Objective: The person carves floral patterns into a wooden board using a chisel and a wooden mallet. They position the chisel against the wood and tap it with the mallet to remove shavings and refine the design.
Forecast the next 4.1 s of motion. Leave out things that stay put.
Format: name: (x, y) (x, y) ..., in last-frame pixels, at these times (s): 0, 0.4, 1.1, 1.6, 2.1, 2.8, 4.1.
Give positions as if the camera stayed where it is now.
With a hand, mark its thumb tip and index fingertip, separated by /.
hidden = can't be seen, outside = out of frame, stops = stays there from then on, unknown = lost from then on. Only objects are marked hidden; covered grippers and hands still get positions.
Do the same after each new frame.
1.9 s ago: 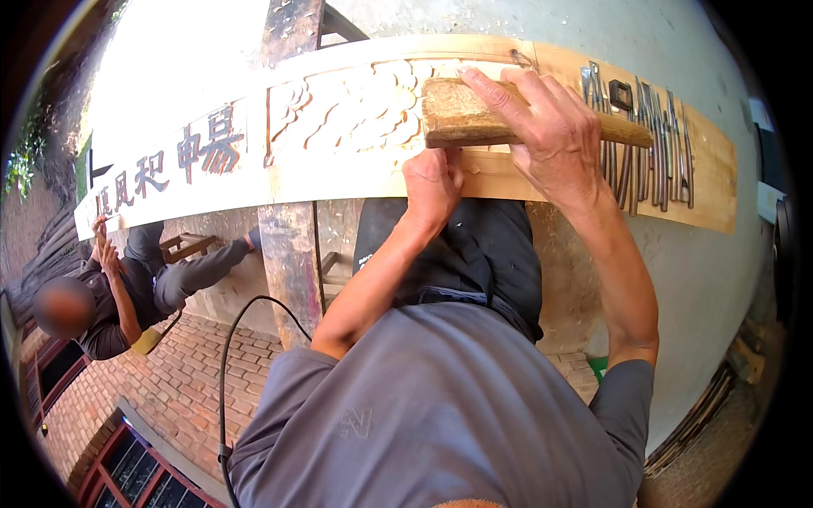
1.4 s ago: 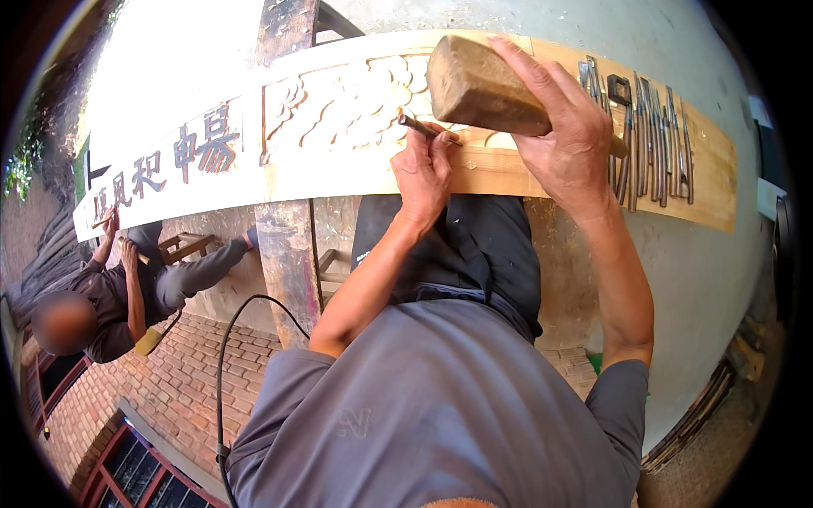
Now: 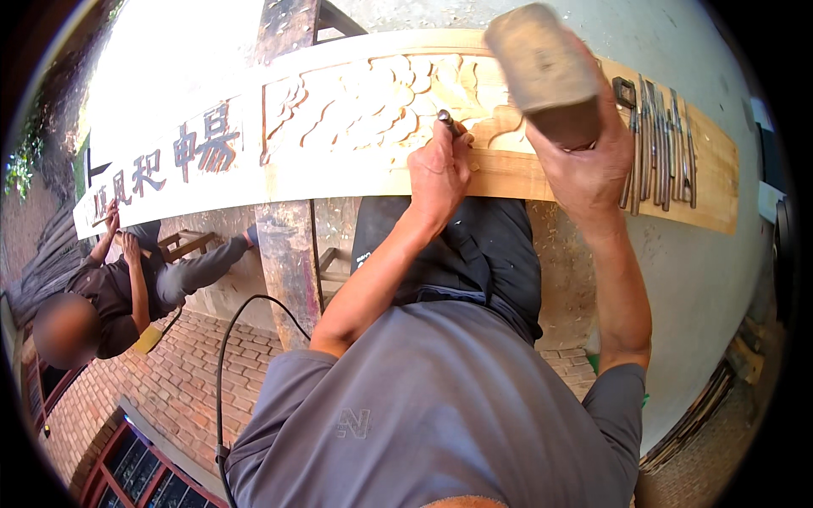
wooden mallet: (551, 83) (527, 96) (519, 118) (571, 78) (539, 100) (548, 98) (547, 161)
short narrow metal chisel: (451, 124) (430, 129) (435, 130) (437, 131) (440, 131) (454, 134) hidden
left hand: (461, 140)/(458, 132) (449, 132)/(447, 129) (464, 147)/(468, 141) (456, 135)/(455, 132) (456, 134)/(455, 131) (464, 138)/(462, 135) (494, 159)/(497, 155)
right hand: (532, 120)/(562, 38) (539, 122)/(530, 44) (550, 121)/(497, 65) (534, 115)/(558, 60) (557, 118)/(550, 50) (544, 120)/(559, 53) (563, 169)/(583, 126)

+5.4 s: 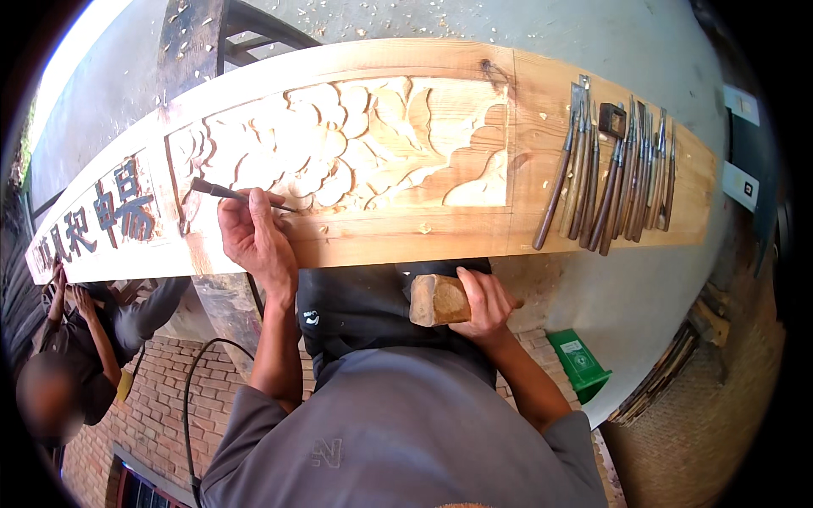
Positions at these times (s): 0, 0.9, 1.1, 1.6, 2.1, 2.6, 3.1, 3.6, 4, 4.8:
wooden mallet: (451, 301) (635, 269) (664, 239) (672, 200) (674, 211) stops
short narrow metal chisel: (241, 196) (237, 192) (245, 194) (414, 210) (520, 180) (526, 165) (558, 205) (562, 196) stops
long flat chisel with wooden handle: (558, 182) (558, 182) (558, 182) (558, 182) (558, 182) (560, 174) (647, 199) (662, 175) (684, 153) (546, 277)
left hand: (250, 192)/(253, 194) (254, 184)/(255, 184) (263, 195)/(264, 186) (388, 204)/(410, 186) (501, 181)/(517, 162) (511, 198)/(530, 173) (544, 206)/(568, 176) (527, 262)/(552, 247) (485, 266)/(511, 246) (471, 262)/(505, 229)
right hand: (448, 291)/(462, 267) (652, 260)/(652, 246) (668, 223)/(670, 215) (667, 190)/(686, 183) (557, 198)/(568, 206) (542, 194)/(554, 203) (643, 228)/(647, 220) (694, 185)/(690, 178) (689, 131)/(679, 130) (540, 292)/(529, 263)

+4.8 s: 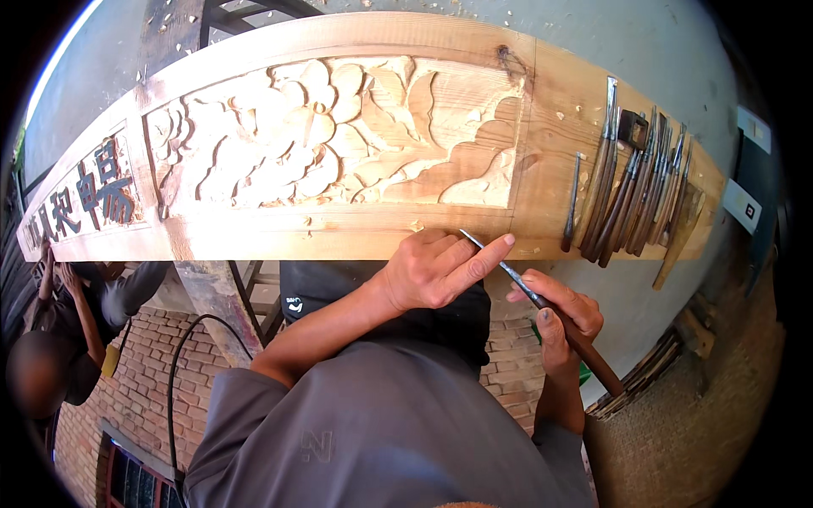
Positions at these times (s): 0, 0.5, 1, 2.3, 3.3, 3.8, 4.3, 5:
long flat chisel with wooden handle: (549, 311) (547, 288) (554, 269) (549, 262) (536, 264) (530, 265) (512, 271) (484, 292)
left hand: (466, 263)/(507, 236) (469, 258)/(501, 223) (472, 254)/(501, 216) (477, 257)/(505, 218) (475, 249)/(501, 221) (478, 245)/(493, 224) (476, 247)/(481, 227) (482, 262)/(498, 239)
right hand: (537, 308)/(529, 276) (534, 294)/(523, 258) (541, 280)/(526, 248) (541, 273)/(526, 245) (530, 273)/(515, 243) (523, 272)/(508, 244) (505, 274)/(494, 248) (492, 299)/(495, 271)

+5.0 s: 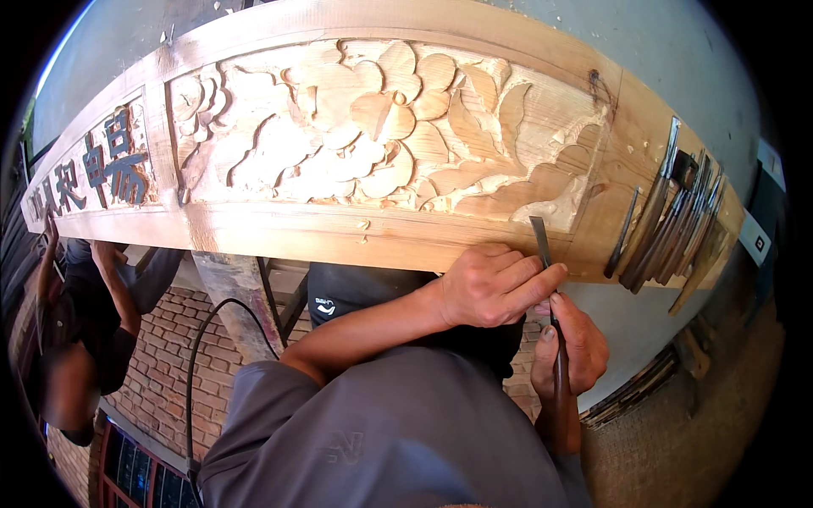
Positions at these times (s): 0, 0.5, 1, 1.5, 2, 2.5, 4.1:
long flat chisel with wooden handle: (556, 324) (539, 361) (491, 409) (411, 420) (393, 403) (438, 392) (499, 350)
left hand: (537, 282)/(560, 264) (493, 274)/(517, 263) (400, 293)/(405, 293) (280, 227)/(222, 215) (277, 228)/(219, 218) (268, 227)/(216, 221) (225, 95)/(180, 86)
right hand: (549, 324)/(556, 298) (535, 347)/(541, 326) (486, 390)/(487, 386) (408, 403)/(395, 405) (384, 382)/(367, 377) (422, 372)/(413, 369) (490, 332)/(489, 321)

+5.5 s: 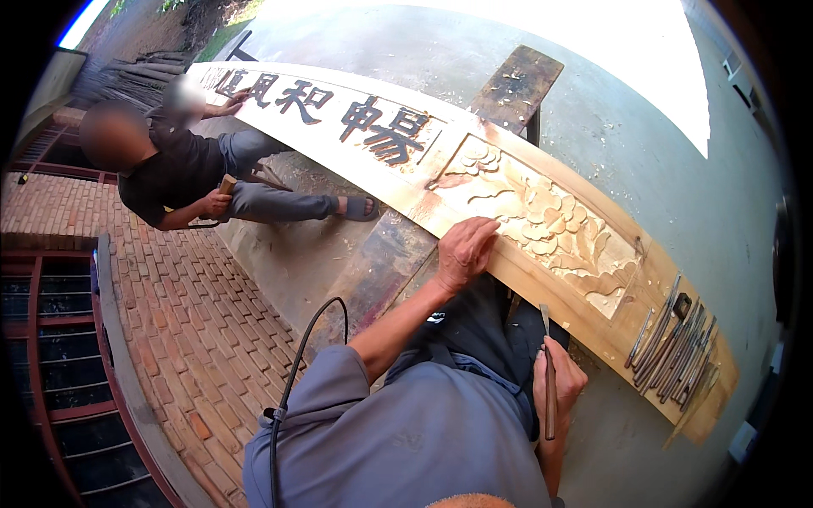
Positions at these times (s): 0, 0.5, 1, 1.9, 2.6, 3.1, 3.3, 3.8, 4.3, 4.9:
long flat chisel with wooden handle: (549, 364) (547, 362) (553, 351) (586, 355) (685, 350) (670, 342) (589, 340) (515, 313) (527, 308) (535, 327)
left hand: (492, 236)/(495, 224) (517, 322)/(526, 306) (522, 313)/(518, 308) (509, 311)/(510, 304) (513, 314)/(510, 308) (514, 312)/(510, 307) (515, 313)/(525, 301) (509, 290)/(516, 279) (513, 291)/(521, 276) (508, 296)/(512, 287)
right hand: (545, 353)/(549, 338) (540, 345)/(543, 329) (544, 337)/(547, 323) (582, 340)/(593, 327) (684, 329)/(687, 323) (671, 324)/(678, 317) (583, 326)/(596, 313) (517, 342)/(524, 325) (534, 344)/(536, 329) (529, 340)/(546, 312)

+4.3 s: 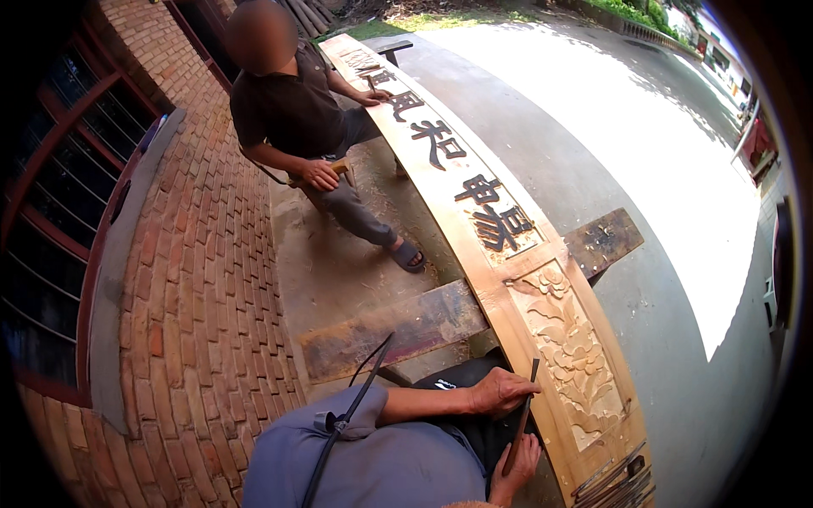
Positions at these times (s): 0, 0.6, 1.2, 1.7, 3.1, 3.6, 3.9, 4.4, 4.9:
long flat chisel with wooden handle: (523, 417) (523, 434) (532, 438) (530, 464) (605, 438) (608, 435) (609, 435) (635, 422) (650, 409)
left hand: (523, 398)/(538, 390) (516, 400)/(523, 395) (519, 445)/(561, 397) (503, 449)/(518, 432) (599, 422)/(616, 417) (599, 416)/(615, 409) (600, 416)/(616, 409) (608, 414)/(632, 394) (611, 414)/(633, 390)
right hand: (509, 448)/(518, 437) (513, 442)/(538, 427) (526, 442)/(539, 434) (525, 461)/(536, 463) (605, 434)/(617, 430) (610, 428)/(620, 423) (611, 428)/(621, 422) (638, 408)/(639, 408) (652, 392)/(646, 398)

